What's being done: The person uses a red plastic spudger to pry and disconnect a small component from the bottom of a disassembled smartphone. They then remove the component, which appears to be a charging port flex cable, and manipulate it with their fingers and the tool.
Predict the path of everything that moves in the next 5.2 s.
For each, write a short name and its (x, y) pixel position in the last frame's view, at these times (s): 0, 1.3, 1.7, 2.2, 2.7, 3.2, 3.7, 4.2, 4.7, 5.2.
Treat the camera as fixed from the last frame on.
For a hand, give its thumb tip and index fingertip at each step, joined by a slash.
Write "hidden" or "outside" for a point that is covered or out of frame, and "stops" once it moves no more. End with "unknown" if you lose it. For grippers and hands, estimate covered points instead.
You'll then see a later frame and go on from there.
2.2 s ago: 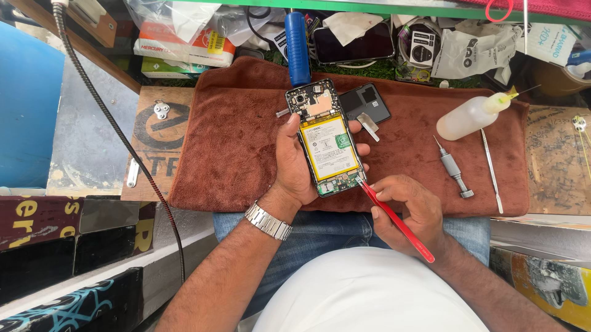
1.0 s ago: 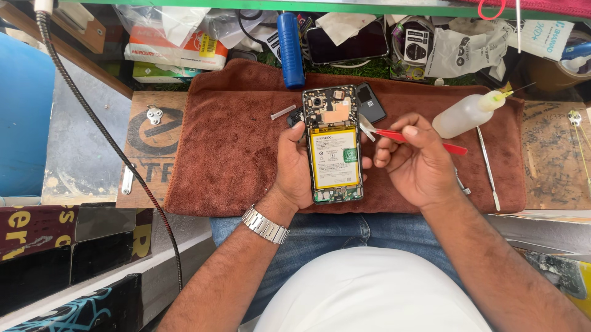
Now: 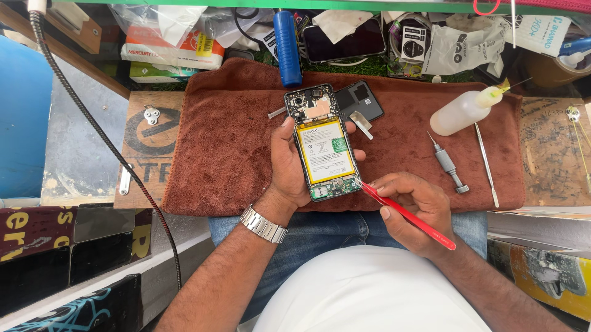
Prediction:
red tweezers (pry tool): (406, 215) (392, 218) (385, 219) (397, 216) (396, 213) (398, 213) (398, 210) (402, 215) (401, 223) (398, 225)
left hand: (288, 117)/(335, 108) (289, 118)/(333, 109) (288, 118)/(331, 110) (285, 120)/(328, 110) (297, 130)/(331, 118) (297, 130)/(322, 110) (314, 138)/(320, 112) (300, 130)/(327, 111) (281, 117)/(339, 108) (277, 113)/(342, 111)
right hand: (383, 207)/(380, 194) (369, 205)/(372, 194) (363, 207)/(365, 198) (376, 205)/(384, 196) (380, 198)/(383, 191) (380, 198)/(382, 191) (380, 194)/(386, 186) (382, 202)/(388, 191) (377, 213)/(379, 201) (372, 218)/(375, 207)

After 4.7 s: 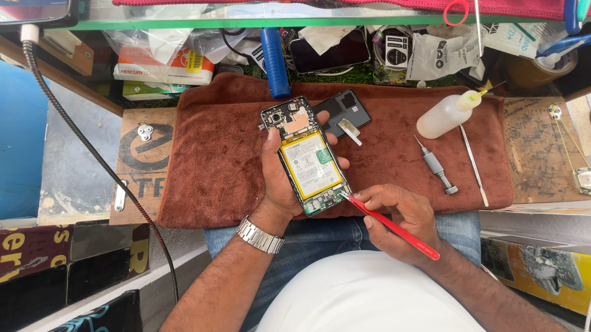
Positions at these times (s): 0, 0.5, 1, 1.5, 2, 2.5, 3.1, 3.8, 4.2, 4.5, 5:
red tweezers (pry tool): (391, 226) (387, 229) (388, 233) (381, 233) (390, 226) (404, 210) (398, 214) (389, 227) (397, 212) (422, 183) (393, 226)
left hand: (268, 128)/(325, 116) (264, 123)/(328, 118) (270, 124)/(334, 121) (265, 125)/(322, 117) (267, 123)/(333, 122) (272, 122)/(338, 123) (276, 123)/(343, 127) (272, 122)/(337, 123) (273, 123)/(337, 123) (274, 121)/(337, 121) (281, 127)/(331, 123)
right hand: (367, 218)/(368, 206) (363, 223)/(365, 212) (362, 226)/(364, 216) (355, 229)/(358, 217) (364, 222)/(366, 209) (381, 208)/(381, 197) (371, 212)/(373, 207) (363, 216)/(368, 211) (375, 201)/(377, 200) (424, 166)/(407, 170) (373, 222)/(362, 209)

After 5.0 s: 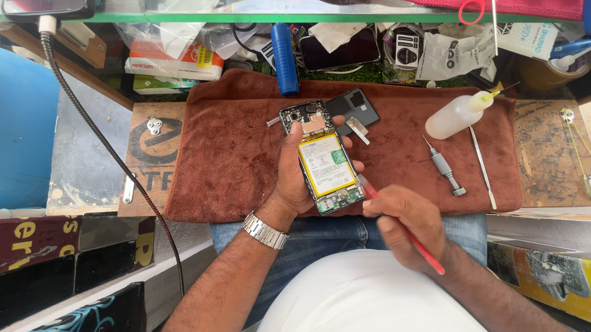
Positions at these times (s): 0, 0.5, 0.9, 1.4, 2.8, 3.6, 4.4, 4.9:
opened smartphone with exposed battery: (321, 158) (321, 157) (321, 157) (318, 156) (323, 160) (341, 131) (348, 131) (333, 136)
red tweezers (pry tool): (402, 226) (389, 230) (388, 231) (378, 233) (369, 192) (409, 171) (458, 140) (413, 190)
left hand: (290, 124)/(340, 121) (297, 125)/(337, 120) (297, 125)/(337, 120) (293, 124)/(333, 120) (302, 128)/(340, 123) (339, 172)/(338, 120) (335, 141)/(349, 129) (340, 145)/(320, 111)
right hand: (381, 221)/(370, 207) (362, 222)/(363, 214) (362, 222)/(362, 214) (355, 226)/(353, 217) (338, 205)/(343, 184) (385, 161)/(379, 152) (468, 126)/(439, 112) (398, 177)/(400, 164)

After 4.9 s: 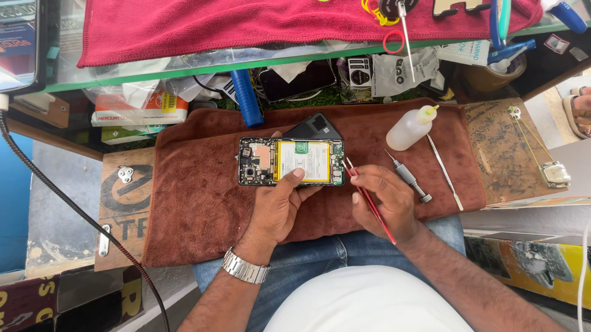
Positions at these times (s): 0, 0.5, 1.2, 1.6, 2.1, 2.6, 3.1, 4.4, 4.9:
opened smartphone with exposed battery: (292, 162) (292, 163) (290, 166) (289, 167) (290, 167) (289, 167) (290, 167) (280, 174) (267, 181)
red tweezers (pry tool): (371, 203) (367, 206) (363, 208) (364, 207) (367, 208) (364, 208) (366, 208) (322, 254) (313, 258)
left hand: (298, 171)/(278, 140) (297, 172)/(279, 141) (298, 173)/(280, 143) (299, 175)/(280, 140) (298, 175)/(279, 143) (297, 176)/(280, 145) (298, 176)/(281, 144) (228, 157)/(295, 141) (216, 167)/(278, 146)
right hand: (357, 192)/(356, 180) (352, 195)/(348, 184) (347, 196)/(344, 185) (349, 196)/(344, 186) (352, 198)/(347, 187) (348, 197)/(344, 186) (349, 197)/(346, 187) (307, 249)/(307, 244) (298, 254)/(295, 249)

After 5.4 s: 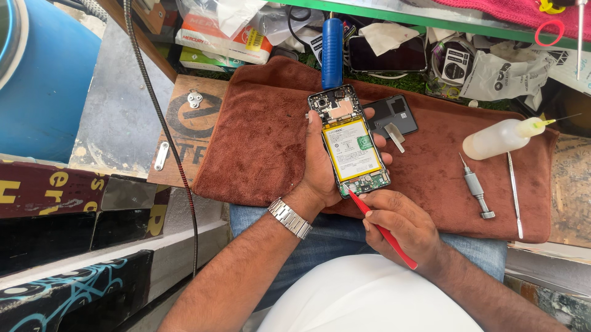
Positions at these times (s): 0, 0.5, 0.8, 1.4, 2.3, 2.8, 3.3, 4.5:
red tweezers (pry tool): (381, 229) (384, 227) (384, 227) (390, 226) (461, 200) (467, 195) (429, 189) (422, 183)
left hand: (307, 112)/(371, 112) (315, 110)/(375, 113) (316, 110)/(374, 114) (318, 111)/(374, 115) (323, 111)/(379, 109) (325, 112)/(377, 109) (336, 118)/(385, 113) (337, 118)/(385, 117)
right hand: (363, 223)/(369, 216) (363, 220)/(370, 211) (363, 225)/(371, 216) (372, 222)/(378, 214) (446, 190)/(450, 183) (458, 187)/(442, 179) (397, 187)/(401, 180) (390, 184)/(395, 178)

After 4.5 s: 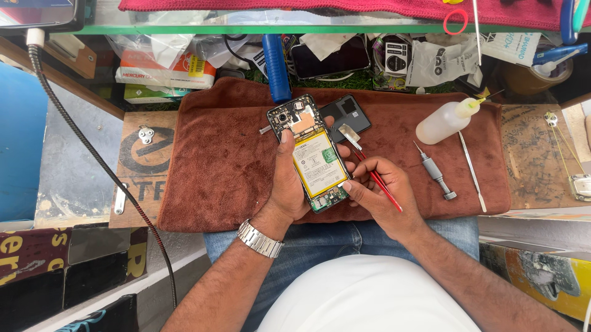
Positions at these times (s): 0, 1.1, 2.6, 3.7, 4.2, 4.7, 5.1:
opened smartphone with exposed battery: (310, 154) (311, 153) (311, 152) (321, 153) (336, 136) (329, 136) (328, 137)
red tweezers (pry tool): (378, 179) (370, 178) (408, 169) (386, 167) (390, 158) (391, 149) (392, 148)
left hand: (281, 132)/(331, 121) (287, 133)/(327, 121) (279, 130)/(330, 119) (308, 139)/(341, 129) (350, 182)/(325, 120) (343, 170)/(331, 130) (339, 165)/(328, 129)
right hand: (348, 185)/(353, 178) (331, 191)/(352, 175) (390, 166)/(385, 164) (362, 176)/(367, 169) (367, 169)/(370, 161) (371, 159)/(372, 153) (374, 157)/(373, 153)

